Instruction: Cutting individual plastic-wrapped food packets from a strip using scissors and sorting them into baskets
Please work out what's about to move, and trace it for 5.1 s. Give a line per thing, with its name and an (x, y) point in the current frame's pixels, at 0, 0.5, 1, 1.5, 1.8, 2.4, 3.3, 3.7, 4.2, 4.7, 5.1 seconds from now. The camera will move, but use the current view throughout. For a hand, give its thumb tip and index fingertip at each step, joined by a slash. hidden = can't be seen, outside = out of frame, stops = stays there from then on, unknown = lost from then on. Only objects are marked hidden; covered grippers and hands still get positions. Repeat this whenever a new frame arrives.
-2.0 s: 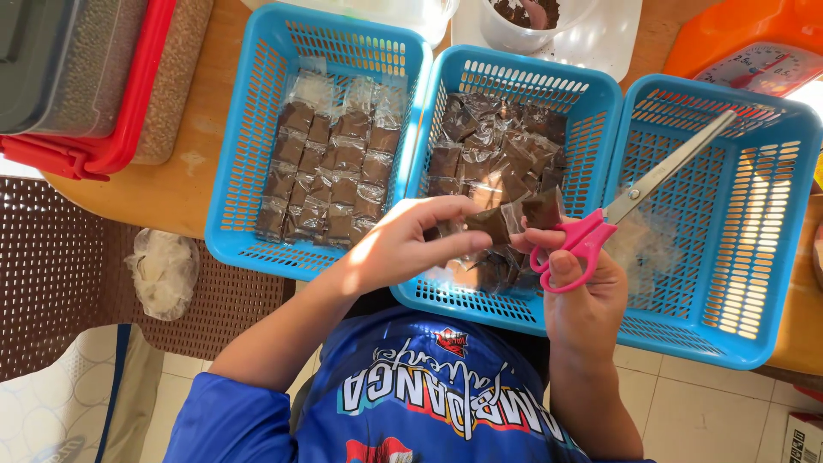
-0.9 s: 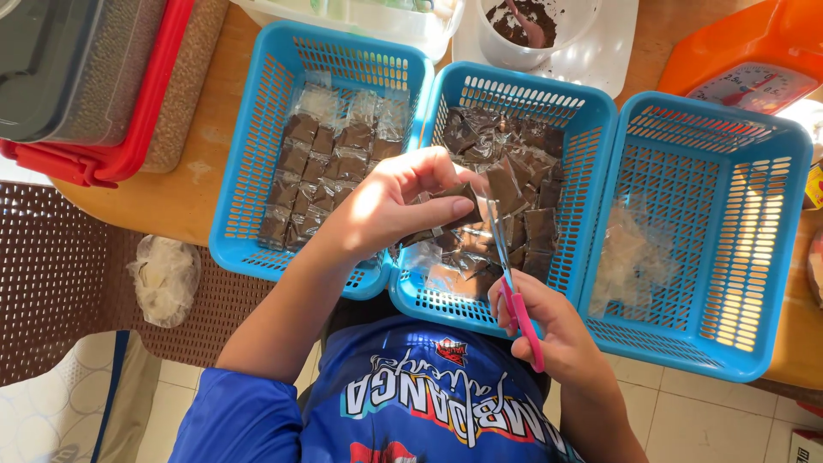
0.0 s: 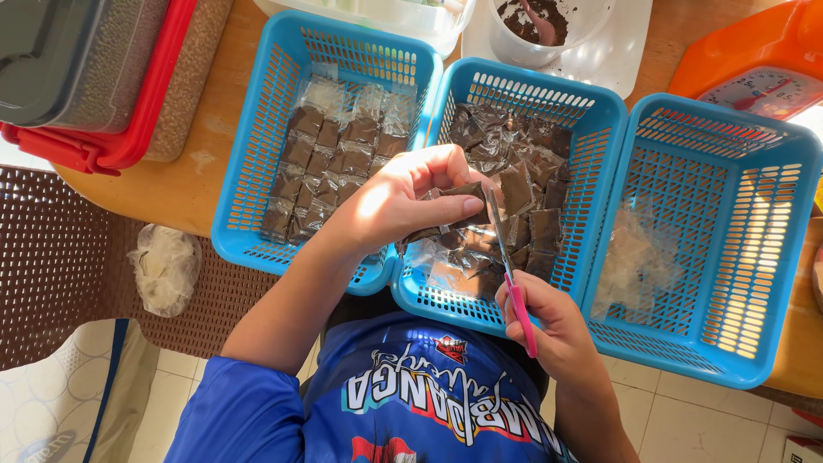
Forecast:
pink-handled scissors: (508, 271) (509, 272) (511, 272) (511, 272) (511, 271) (559, 257) (561, 250) (514, 284) (515, 270) stops
strip of plastic-wrapped brown packets: (468, 206) (469, 208) (472, 208) (472, 211) (472, 208) (491, 223) (489, 195) (477, 175) (483, 193) stops
left hand: (476, 207)/(455, 199) (482, 215)/(477, 208) (485, 216)/(460, 204) (485, 216)/(462, 206) (484, 215)/(465, 205) (507, 231)/(500, 222) (495, 199)/(489, 193) (474, 185)/(456, 183) (487, 203)/(472, 198) (488, 201)/(476, 201) (495, 209)/(486, 207)
right hand: (511, 327)/(518, 330) (511, 326)/(518, 331) (512, 326)/(518, 329) (509, 325)/(517, 330) (509, 319)/(516, 328) (526, 309)/(514, 309) (531, 304)/(531, 305) (522, 353)/(510, 327) (521, 330)/(517, 324) (507, 322)/(512, 325) (506, 316)/(515, 329)

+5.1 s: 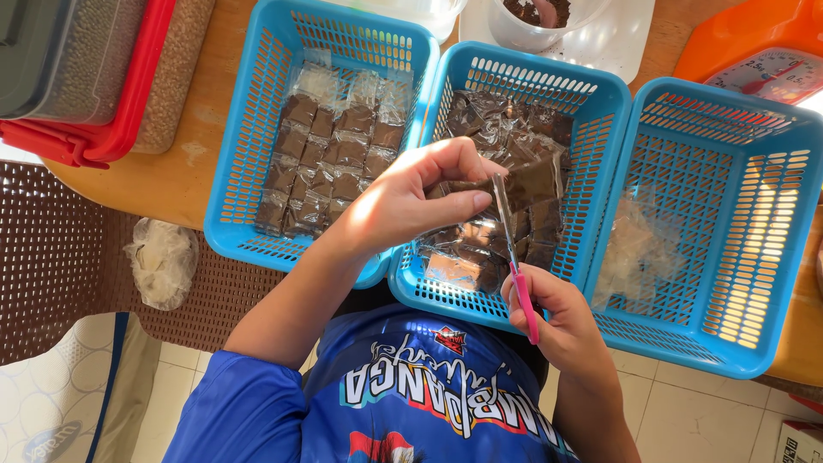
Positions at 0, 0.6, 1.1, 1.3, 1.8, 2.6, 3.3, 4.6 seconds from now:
pink-handled scissors: (513, 261) (535, 255) (601, 239) (621, 239) (528, 265) (518, 256) (515, 256) (620, 238)
strip of plastic-wrapped brown packets: (481, 190) (481, 206) (512, 223) (515, 221) (478, 164) (487, 182) (487, 183) (532, 227)
left hand: (493, 200)/(484, 198) (498, 204)/(490, 205) (516, 236)/(524, 209) (500, 229)/(502, 212) (477, 168)/(477, 163) (493, 189)/(484, 180) (493, 189)/(475, 181) (514, 235)/(516, 216)
right hand: (506, 310)/(514, 321) (518, 303)/(517, 311) (547, 277)/(538, 243) (561, 275)/(553, 238) (535, 346)/(506, 303) (517, 314)/(513, 307) (508, 300)/(516, 312) (563, 278)/(554, 240)

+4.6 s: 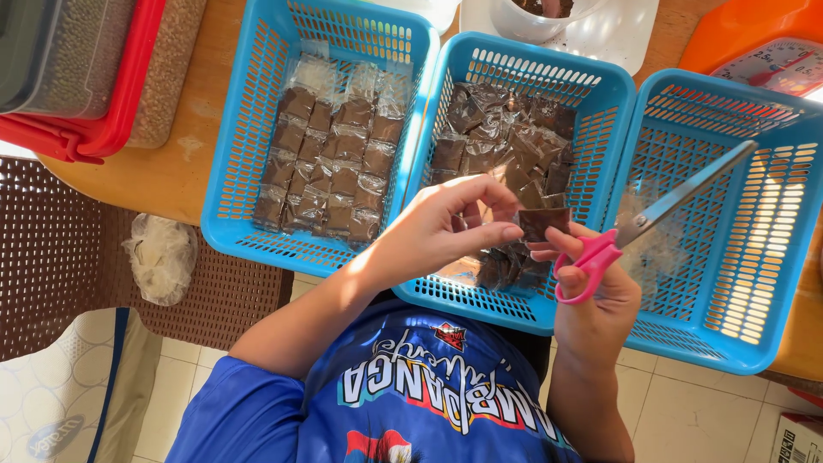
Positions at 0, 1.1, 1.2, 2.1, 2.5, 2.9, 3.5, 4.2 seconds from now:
pink-handled scissors: (624, 234) (518, 257) (518, 257) (517, 254) (519, 253) (585, 242) (722, 240) (694, 227)
strip of plastic-wrapped brown packets: (534, 224) (516, 169) (516, 170) (515, 173) (494, 184) (497, 219) (669, 217) hidden
left hand: (515, 232)/(518, 212) (494, 175)/(491, 175) (496, 178)/(490, 176) (493, 181)/(488, 180) (493, 186)/(488, 185) (514, 204)/(507, 202) (350, 162)/(348, 153) (334, 177)/(326, 160)
right hand: (565, 275)/(556, 236) (508, 322)/(507, 299) (507, 320)/(509, 302) (504, 303)/(519, 314) (505, 296)/(523, 312) (524, 286)/(513, 261) (690, 240)/(695, 226) (675, 251)/(681, 278)

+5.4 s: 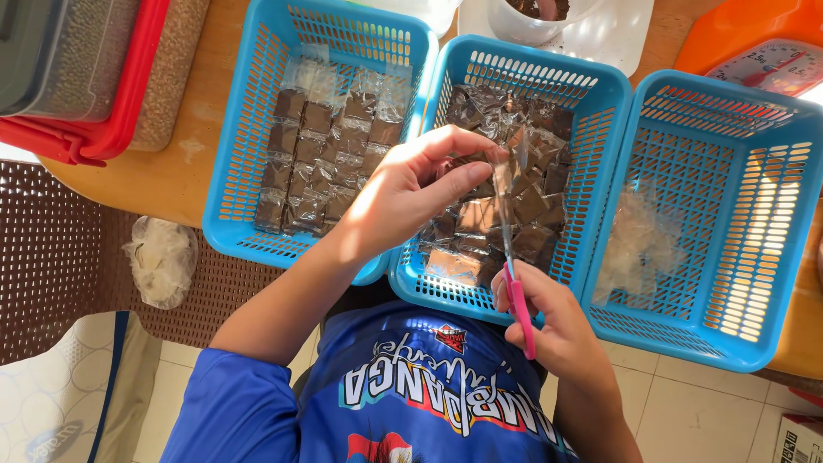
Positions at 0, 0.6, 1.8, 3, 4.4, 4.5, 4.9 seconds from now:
pink-handled scissors: (509, 264) (515, 256) (520, 255) (587, 243) (516, 254) stops
strip of plastic-wrapped brown packets: (469, 174) (475, 174) (482, 178) (504, 223) (483, 178) stops
left hand: (487, 172)/(503, 161) (494, 178)/(510, 166) (500, 189)/(507, 163) (527, 220)/(527, 200) (488, 181)/(468, 179) (492, 182)/(471, 180) (494, 185)/(481, 182)
right hand: (514, 333)/(503, 313) (513, 308)/(517, 314) (505, 300)/(521, 314) (524, 282)/(516, 244) (520, 316)/(508, 303) (516, 314)/(511, 303) (519, 310)/(513, 304)

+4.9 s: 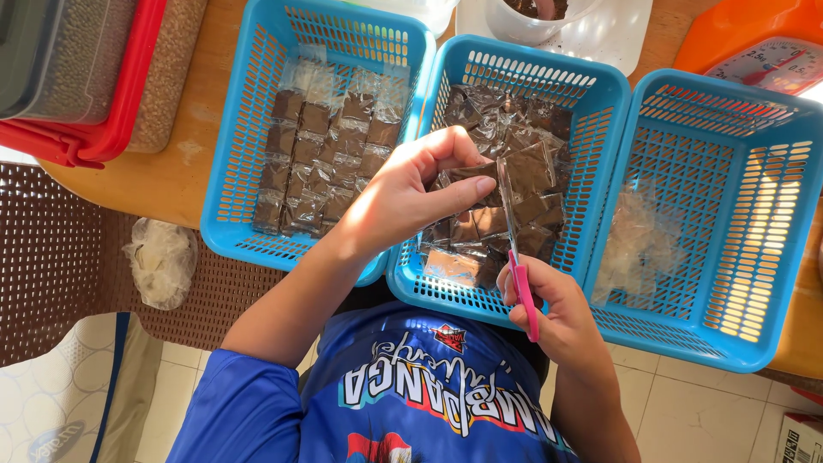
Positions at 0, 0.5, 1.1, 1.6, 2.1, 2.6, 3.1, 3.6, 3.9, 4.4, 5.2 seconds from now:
pink-handled scissors: (514, 253) (514, 252) (513, 253) (515, 250) (587, 236) (630, 229) (527, 266) (517, 248) (519, 244) stops
strip of plastic-wrapped brown packets: (481, 181) (480, 182) (479, 184) (475, 182) (495, 203) (516, 218) (481, 153) (500, 168) (506, 172) (503, 170) (493, 174)
left hand: (491, 186)/(478, 183) (489, 184)/(471, 181) (489, 187)/(468, 184) (495, 186)/(491, 183) (513, 208)/(514, 197) (502, 230)/(503, 213) (484, 160)/(480, 159) (503, 173)/(496, 171) (505, 180)/(495, 173) (500, 181)/(495, 178) (512, 180)/(504, 190)
right hand: (516, 311)/(512, 305) (507, 298)/(510, 307) (505, 295)/(513, 309) (509, 294)/(516, 306) (539, 282)/(521, 266) (573, 269)/(558, 229) (513, 356)/(500, 289) (507, 317)/(500, 295) (509, 308)/(501, 295) (508, 297)/(504, 299) (509, 292)/(509, 302)

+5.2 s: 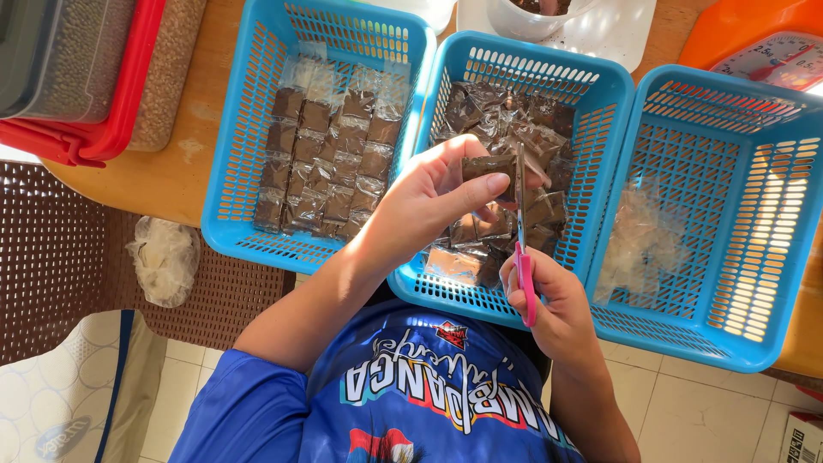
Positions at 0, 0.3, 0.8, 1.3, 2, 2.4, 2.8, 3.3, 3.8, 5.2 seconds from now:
pink-handled scissors: (522, 242) (569, 232) (622, 234) (569, 238) (513, 243) (514, 243) (514, 243) (515, 246) (515, 245) (708, 233)
strip of plastic-wrapped brown packets: (491, 174) (498, 184) (530, 213) (517, 170) (514, 167) (515, 168) (514, 170) (512, 177) (472, 186) (651, 220)
left hand: (511, 180)/(503, 189) (512, 195)/(509, 194) (520, 232)/(524, 202) (496, 179)/(494, 183) (492, 182)/(485, 182) (493, 183)/(487, 184) (493, 183)/(486, 186) (497, 194)/(487, 194) (497, 188)/(487, 191) (373, 180)/(372, 168)
right hand: (508, 291)/(509, 302) (543, 283)/(528, 281) (560, 274)/(548, 239) (535, 291)/(529, 279) (501, 312)/(499, 293) (502, 308)/(504, 296) (501, 300)/(509, 305) (501, 300)/(510, 308) (501, 300)/(510, 306) (676, 246)/(673, 231)

